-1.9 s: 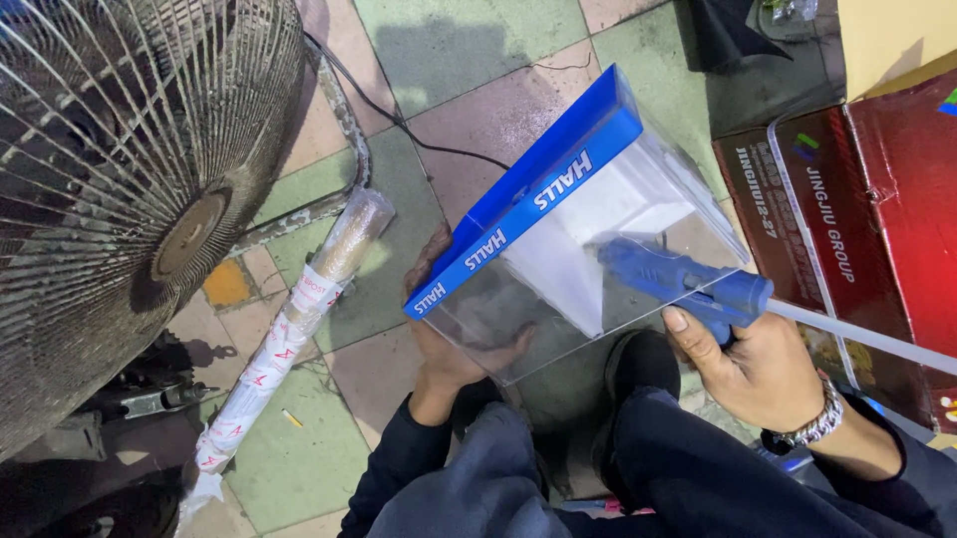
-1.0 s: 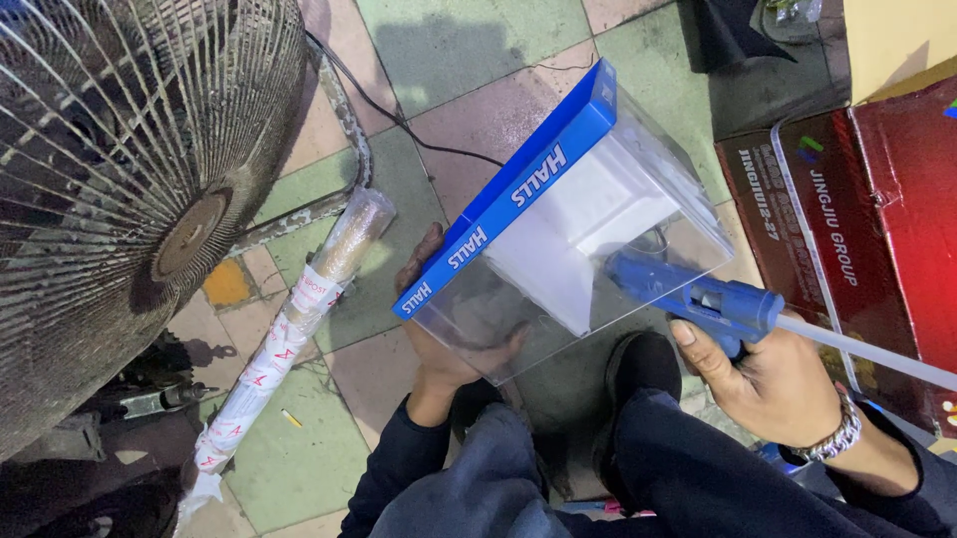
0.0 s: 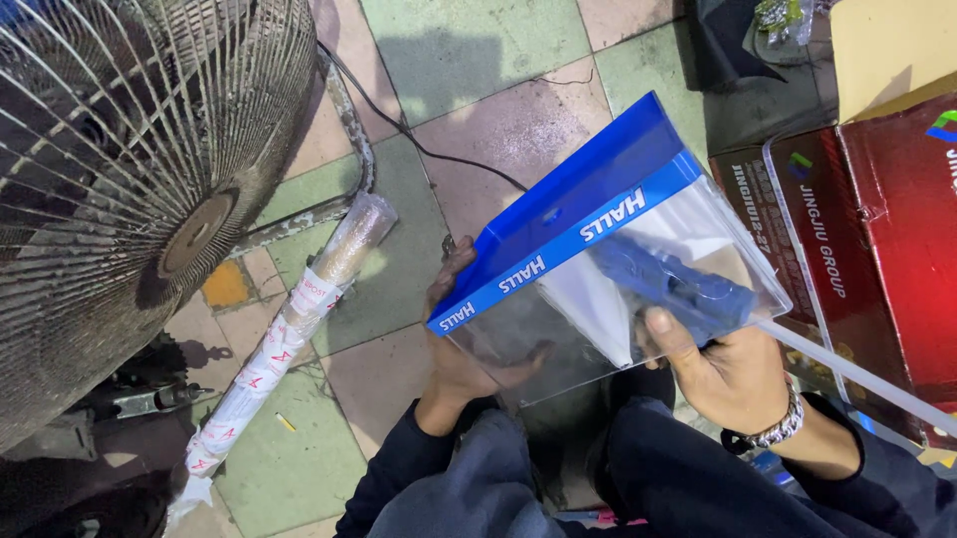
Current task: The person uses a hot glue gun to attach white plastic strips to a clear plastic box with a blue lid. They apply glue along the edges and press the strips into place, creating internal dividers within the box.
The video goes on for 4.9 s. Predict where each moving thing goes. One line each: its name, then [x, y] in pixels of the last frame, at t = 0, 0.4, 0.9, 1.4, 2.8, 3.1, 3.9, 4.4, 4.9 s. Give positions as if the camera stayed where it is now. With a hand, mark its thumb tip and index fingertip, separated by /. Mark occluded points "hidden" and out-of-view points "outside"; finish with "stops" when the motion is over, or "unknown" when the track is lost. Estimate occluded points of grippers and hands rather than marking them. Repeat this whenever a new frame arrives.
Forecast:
clear plastic box with blue lid: [606, 257] [604, 253] [575, 236] [546, 205] [580, 246] [686, 357] [637, 355] [552, 300] [558, 293]
blue hot glue gun: [680, 290] [686, 291] [691, 304] [688, 315] [672, 318] [687, 342] stops
white plastic divider piece: hidden hidden hidden hidden hidden outside outside outside [734, 512]
left hand: [546, 346]/[463, 267] [542, 344]/[459, 268] [530, 340]/[430, 257] [521, 341]/[422, 267] [543, 296]/[534, 305] [693, 424]/[684, 435] [656, 428]/[655, 408] [537, 381]/[504, 335] [644, 493]/[656, 482]
right hand: [656, 321]/[645, 326] [658, 320]/[660, 333] [663, 337]/[669, 359] [659, 346]/[682, 330] [671, 349]/[666, 341] [698, 512]/[718, 503] outside outside/[752, 537] [651, 478]/[749, 479]

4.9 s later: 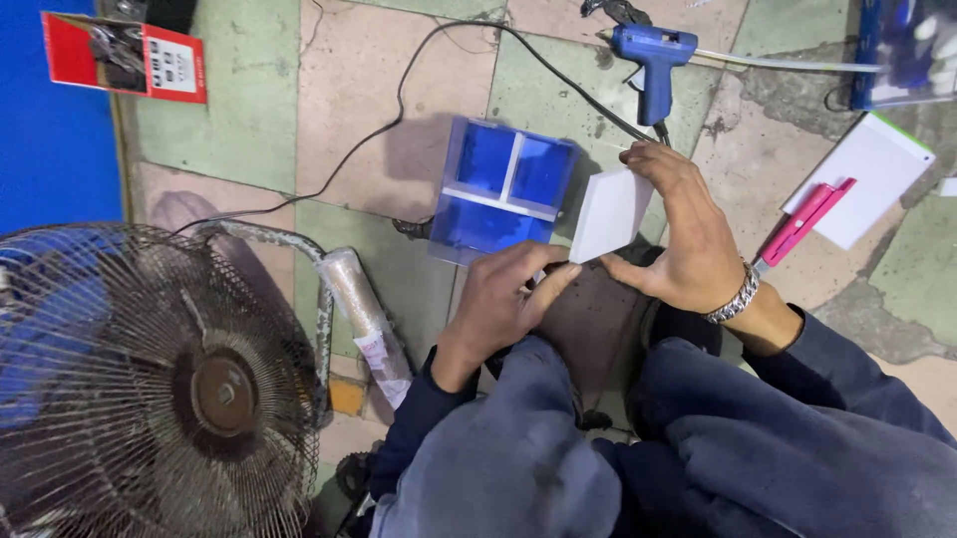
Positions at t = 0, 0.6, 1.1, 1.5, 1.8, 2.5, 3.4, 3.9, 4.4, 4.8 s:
clear plastic box with blue lid: [504, 194] [504, 194] [504, 194] [495, 182] [489, 178] [485, 175] [477, 157] [479, 161] [479, 168] [482, 170]
white plastic divider piece: [610, 214] [469, 243] [443, 234] [462, 205] [464, 206] [466, 213] [491, 225] [457, 218] [468, 207] [472, 207]
left hand: [577, 271]/[571, 256] [371, 259]/[339, 230] [452, 246]/[440, 243] [466, 224]/[456, 216] [467, 219]/[456, 211] [467, 224]/[459, 219] [499, 265]/[486, 220] [459, 230]/[449, 225] [474, 212]/[465, 209] [475, 216]/[466, 210]
right hand: [597, 246]/[631, 160] [510, 271]/[484, 194] [510, 224]/[510, 173] [509, 230]/[518, 164] [507, 233]/[520, 164] [506, 241]/[522, 162] [491, 250]/[521, 248] [526, 182]/[543, 135] stops

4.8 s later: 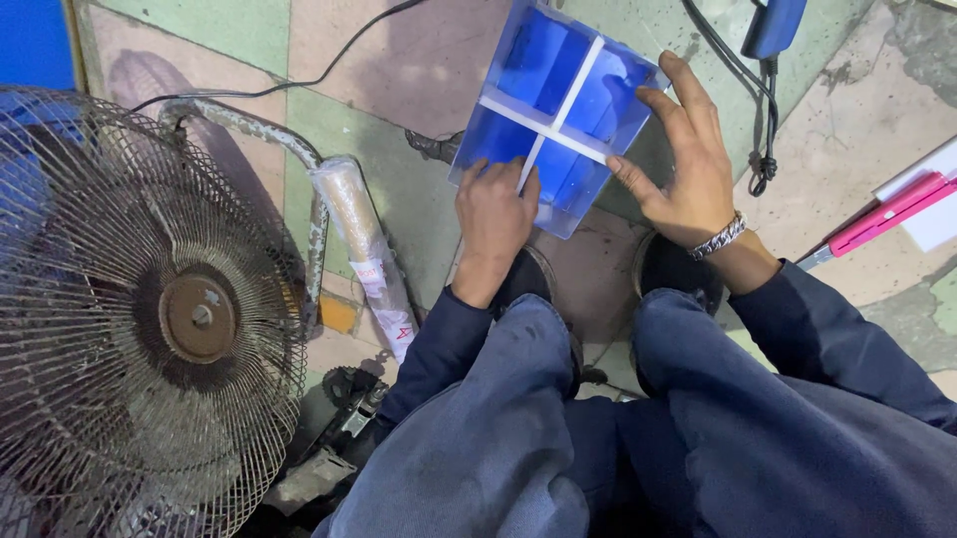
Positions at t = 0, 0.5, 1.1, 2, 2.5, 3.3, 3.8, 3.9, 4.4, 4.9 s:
clear plastic box with blue lid: [556, 120] [556, 121] [560, 126] [546, 126] [547, 126] [526, 132] [521, 129] stops
blue hot glue gun: [778, 21] [778, 21] [778, 21] outside [810, 39] [570, 189] [548, 181] stops
left hand: [530, 172]/[520, 161] [542, 173]/[512, 147] [534, 167]/[512, 175] [522, 173]/[519, 172] [530, 177]/[523, 180] [518, 183]/[515, 185] [514, 180]/[516, 184] stops
right hand: [610, 158]/[640, 91] [609, 156]/[638, 93] [610, 158]/[640, 94] [754, 55]/[795, 34] [779, 135]/[785, 51] [603, 211]/[621, 204] [586, 200]/[603, 197] [589, 201]/[608, 194] [595, 200]/[620, 205] [592, 199]/[608, 197]

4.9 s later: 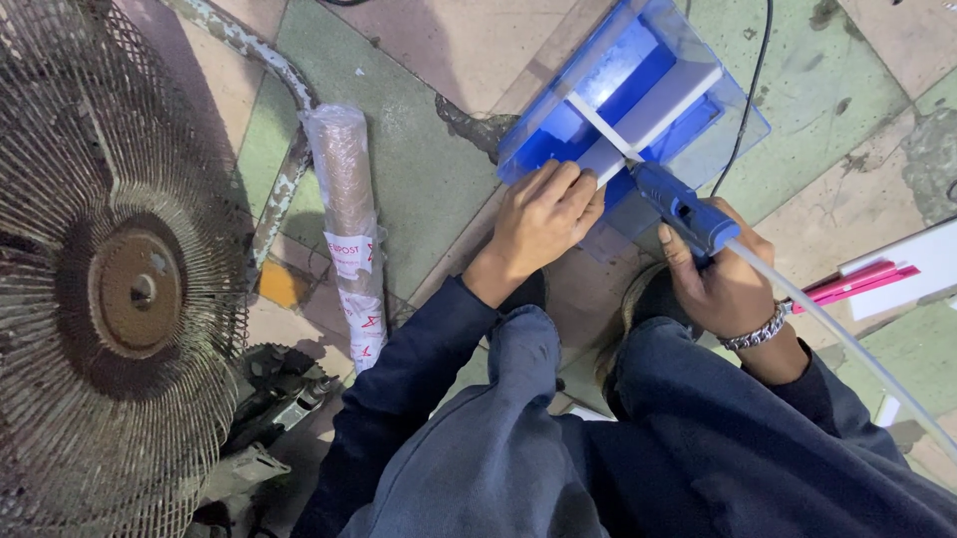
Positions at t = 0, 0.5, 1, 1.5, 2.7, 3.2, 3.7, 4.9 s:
clear plastic box with blue lid: [630, 127] [628, 128] [633, 129] [636, 135] [619, 120] [663, 130] [663, 130] [682, 71]
blue hot glue gun: [685, 209] [684, 208] [728, 206] [751, 194] outside outside outside [833, 210]
white plastic divider piece: [603, 161] [601, 160] [606, 163] [609, 171] [594, 178] [650, 183] [650, 183] [694, 131]
left hand: [584, 179]/[584, 186] [584, 179]/[584, 185] [593, 180]/[588, 187] [592, 182]/[588, 183] [507, 183]/[501, 185] [723, 251]/[716, 240] [893, 284]/[853, 298] [632, 178]/[709, 130]
right hand: [664, 226]/[680, 227] [665, 227]/[678, 220] [694, 223]/[688, 207] [712, 203]/[693, 202] outside/[947, 175] [952, 165]/outside [917, 136]/outside [791, 239]/[782, 236]

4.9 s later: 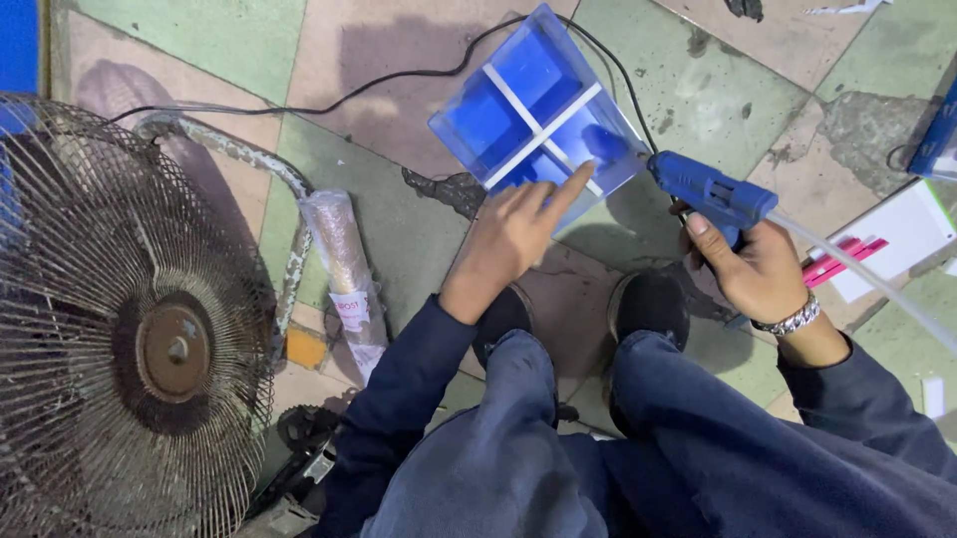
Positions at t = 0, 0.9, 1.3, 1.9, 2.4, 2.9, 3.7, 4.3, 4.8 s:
clear plastic box with blue lid: [535, 123] [529, 126] [527, 131] [527, 132] [525, 132] [523, 135] stops
blue hot glue gun: [713, 194] [681, 208] [666, 213] [662, 213] [659, 206] [657, 193] [670, 165] [662, 154] [662, 153]
white plastic divider piece: [565, 161] [557, 159] [555, 163] [554, 163] stops
left hand: [549, 207]/[584, 157] [562, 187]/[578, 158] [560, 194]/[578, 165] [555, 195]/[576, 168] [556, 197]/[574, 167] [553, 196]/[575, 165] [548, 199]/[571, 169] stops
right hand: [694, 227]/[692, 226] [668, 233]/[674, 234] [667, 240]/[693, 243] [664, 240]/[686, 239] [662, 233]/[677, 229] [667, 228]/[708, 239] [663, 199]/[668, 203] [644, 179]/[639, 184] [644, 178]/[638, 181]

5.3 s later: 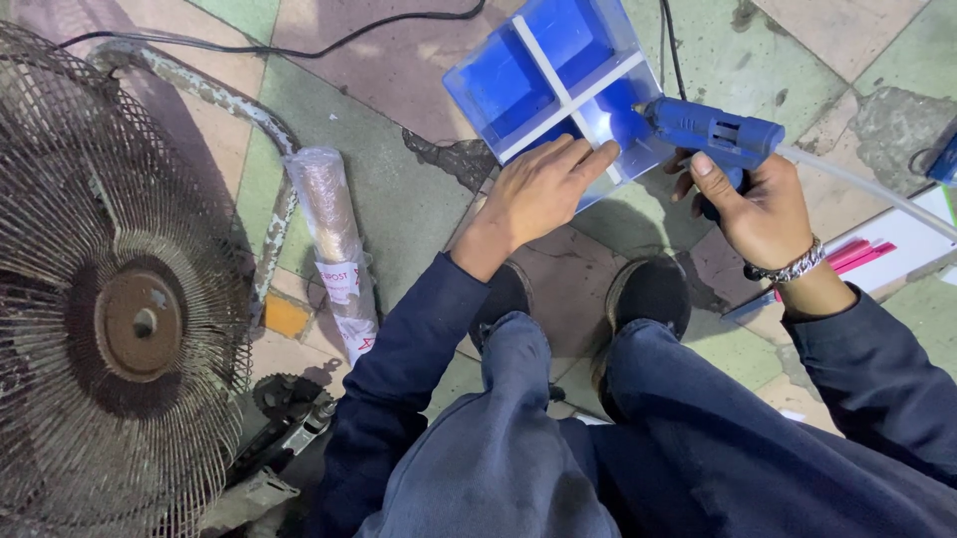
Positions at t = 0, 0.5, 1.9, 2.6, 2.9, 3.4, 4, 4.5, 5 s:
clear plastic box with blue lid: [562, 100] [561, 102] [565, 100] [614, 122] [625, 150] [651, 182] [644, 178] [646, 207] [641, 211]
blue hot glue gun: [718, 136] [715, 136] [780, 115] [800, 129] [879, 165] outside outside outside outside
white plastic divider piece: [589, 133] [589, 134] [592, 149] [642, 210] [664, 278] [702, 334] [687, 299] [689, 331] [683, 335]
left hand: [580, 172]/[612, 144] [575, 174]/[612, 142] [514, 180]/[508, 175] [526, 222]/[480, 127] [516, 279]/[491, 122] [507, 352]/[480, 163] [506, 306]/[477, 161] [514, 324]/[496, 189] [512, 333]/[487, 194]
right hand: [694, 162]/[686, 165] [692, 165]/[685, 162] [709, 165]/[729, 125] [730, 230]/[739, 131] [800, 325]/[817, 150] outside outside/[934, 148] outside/[929, 159] outside/[926, 171]

